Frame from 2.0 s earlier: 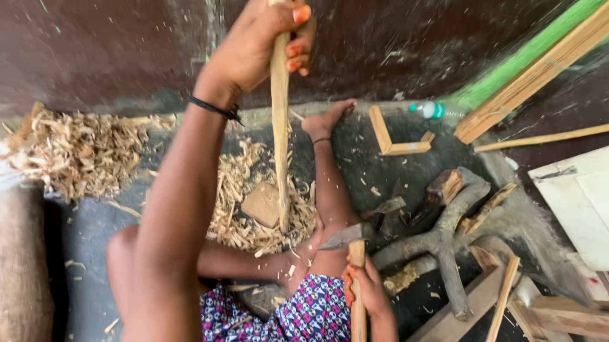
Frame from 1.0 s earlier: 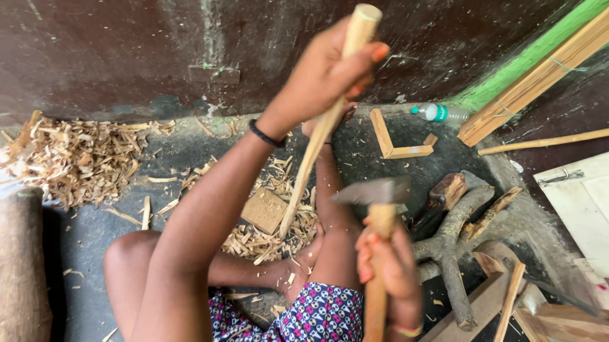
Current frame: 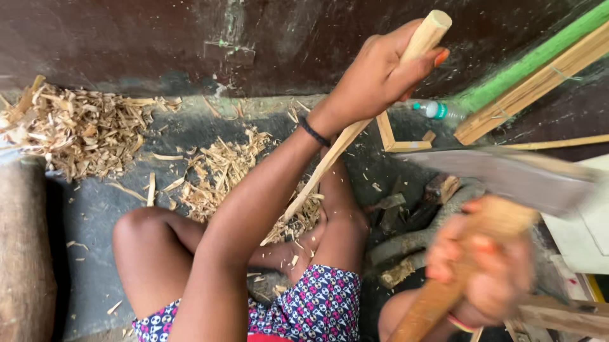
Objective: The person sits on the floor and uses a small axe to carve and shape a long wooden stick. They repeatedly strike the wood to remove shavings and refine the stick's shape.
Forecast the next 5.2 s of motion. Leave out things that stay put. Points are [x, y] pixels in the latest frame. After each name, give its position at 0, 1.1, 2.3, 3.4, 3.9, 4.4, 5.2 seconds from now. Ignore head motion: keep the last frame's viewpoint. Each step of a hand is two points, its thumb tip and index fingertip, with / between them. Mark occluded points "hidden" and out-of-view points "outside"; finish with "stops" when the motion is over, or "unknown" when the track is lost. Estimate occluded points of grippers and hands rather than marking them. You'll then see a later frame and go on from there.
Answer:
long carved wooden stick: [350, 135] [355, 141] [341, 139] [323, 112] [305, 124] [327, 119] [292, 117]
small axe with wooden handle: [471, 252] [376, 233] [355, 244] [374, 291] [382, 306] [402, 303] [419, 311]
left hand: [436, 63]/[439, 48] [425, 68]/[431, 60] [409, 60]/[416, 46] [330, 22]/[318, 49] [302, 19]/[291, 59] [338, 24]/[320, 62] [279, 19]/[278, 52]
right hand: [469, 238]/[458, 201] [373, 202]/[368, 191] [345, 206]/[341, 207] [399, 250]/[393, 248] [390, 257]/[387, 259] [428, 267]/[423, 267] [420, 236]/[426, 227]

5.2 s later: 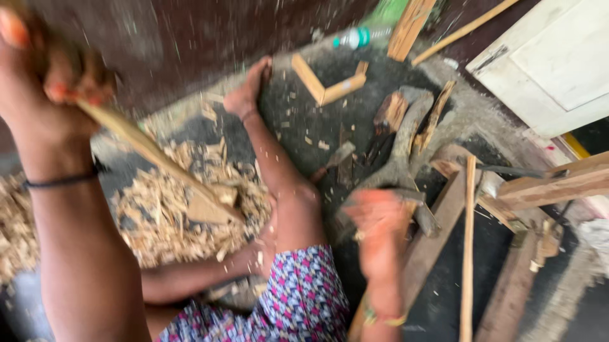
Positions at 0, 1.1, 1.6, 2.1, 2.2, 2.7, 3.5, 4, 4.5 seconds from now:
long carved wooden stick: [133, 136] [155, 118] [137, 122] [82, 127] [91, 144] [117, 228] [118, 216] stops
small axe with wooden handle: [395, 252] [395, 252] [395, 252] [395, 252] [395, 252] [388, 270] [334, 216] [254, 223] [198, 231]
left hand: [19, 40]/[58, 76] [58, 4]/[74, 50] [38, 18]/[73, 57] [109, 123]/[105, 126] [107, 143]/[105, 145] [93, 217]/[100, 235] [233, 196]/[235, 178] [257, 208]/[227, 159] [271, 203]/[241, 183]
right hand: [360, 185]/[368, 171] [276, 66]/[278, 72] [222, 168]/[239, 139] [365, 223]/[368, 214] [393, 225]/[397, 216] [400, 244]/[396, 247] [355, 226]/[348, 218] [309, 233]/[296, 226] [301, 243]/[282, 237]

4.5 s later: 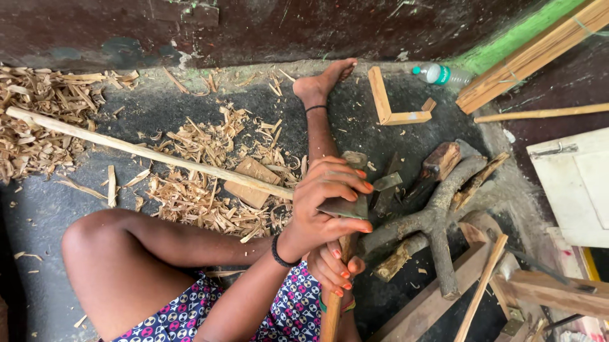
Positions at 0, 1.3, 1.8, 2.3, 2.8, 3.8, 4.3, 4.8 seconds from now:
long carved wooden stick: [150, 154] [150, 154] [175, 162] [153, 122] [232, 110] [288, 86] [302, 99] [238, 72]
small axe with wooden handle: [341, 256] [352, 256] [395, 216] [342, 258] [347, 272] [340, 242] [313, 232] [302, 234]
left hand: [373, 231]/[349, 197] [235, 169]/[262, 161] [107, 133]/[109, 150] [68, 50]/[79, 64] outside/[242, 22] [349, 5]/[329, 24] [381, 6]/outside outside
right hand: [354, 267]/[341, 255] [369, 251]/[344, 226] [307, 51]/[348, 65] [340, 270]/[340, 264] [338, 276]/[337, 268] [331, 235]/[329, 219] [307, 216]/[308, 209] [292, 212]/[293, 209]

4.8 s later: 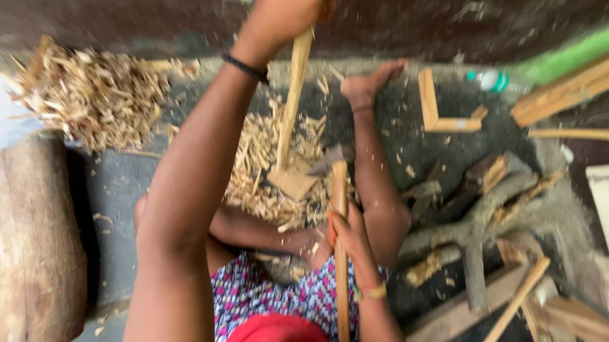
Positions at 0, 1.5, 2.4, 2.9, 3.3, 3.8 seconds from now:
long carved wooden stick: [297, 76] [350, 83] [312, 79] [301, 51] [338, 44] [326, 41]
small axe with wooden handle: [341, 237] [321, 228] [333, 234] [325, 228] [327, 224] [345, 213]
left hand: outside/[333, 2] outside/[361, 11] outside outside [397, 20]/[385, 14] outside/[365, 3]
right hand: [330, 213]/[331, 210] [308, 209]/[309, 200] [312, 171]/[315, 173] [306, 179]/[315, 161] [303, 171]/[306, 163] [324, 155]/[328, 150]

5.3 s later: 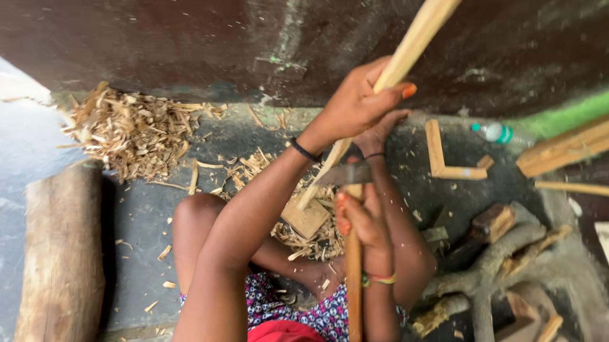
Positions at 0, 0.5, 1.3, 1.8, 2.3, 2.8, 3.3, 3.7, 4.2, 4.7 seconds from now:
long carved wooden stick: [364, 114] [359, 116] [349, 112] [343, 112] [348, 111] [344, 120] [342, 121] [344, 115] [326, 113] [332, 116]
small axe with wooden handle: [353, 247] [357, 239] [350, 241] [399, 235] [412, 232] [369, 240] [357, 238] [398, 240] [359, 238] [350, 237]
left hand: [404, 91]/[414, 71] [415, 75]/[416, 64] [394, 74]/[396, 68] [389, 59]/[393, 55] [394, 68]/[392, 67] [384, 83]/[381, 84] [385, 74]/[384, 74] [383, 76]/[377, 79] [355, 67]/[352, 74] [361, 70]/[365, 73]
right hand: [342, 194]/[353, 167] [350, 182]/[350, 176] [348, 180]/[349, 168] [409, 177]/[402, 165] [442, 191]/[441, 141] [370, 176]/[367, 170] [357, 172]/[357, 153] [414, 198]/[421, 148] [353, 177]/[360, 145] [347, 175]/[349, 165]

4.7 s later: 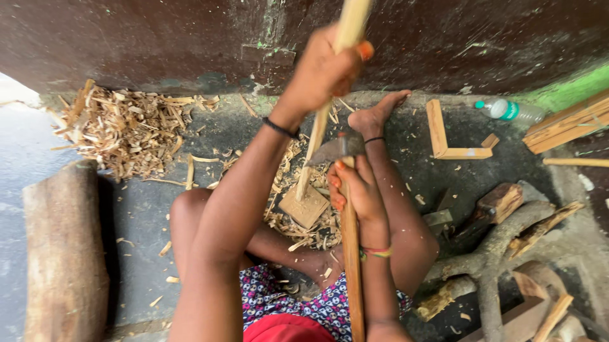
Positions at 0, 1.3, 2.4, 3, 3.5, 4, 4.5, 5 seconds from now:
long carved wooden stick: [325, 103] [330, 101] [319, 102] [348, 83] [324, 96] [311, 93] [337, 97] [326, 101]
small axe with wooden handle: [349, 226] [376, 231] [365, 231] [350, 231] [352, 234] [388, 237] [366, 235] [344, 237]
left hand: [353, 52]/[357, 55] [360, 53]/[364, 56] [351, 47]/[346, 52] [376, 51]/[379, 54] [349, 47]/[346, 53] [338, 46]/[333, 54] [367, 67]/[361, 72] [356, 60]/[359, 63]
right hand: [345, 163]/[347, 153] [374, 170]/[375, 162] [362, 177]/[371, 137] [340, 179]/[340, 180] [347, 170]/[350, 148] [394, 195]/[403, 144] [362, 184]/[370, 153] [338, 177]/[346, 149]

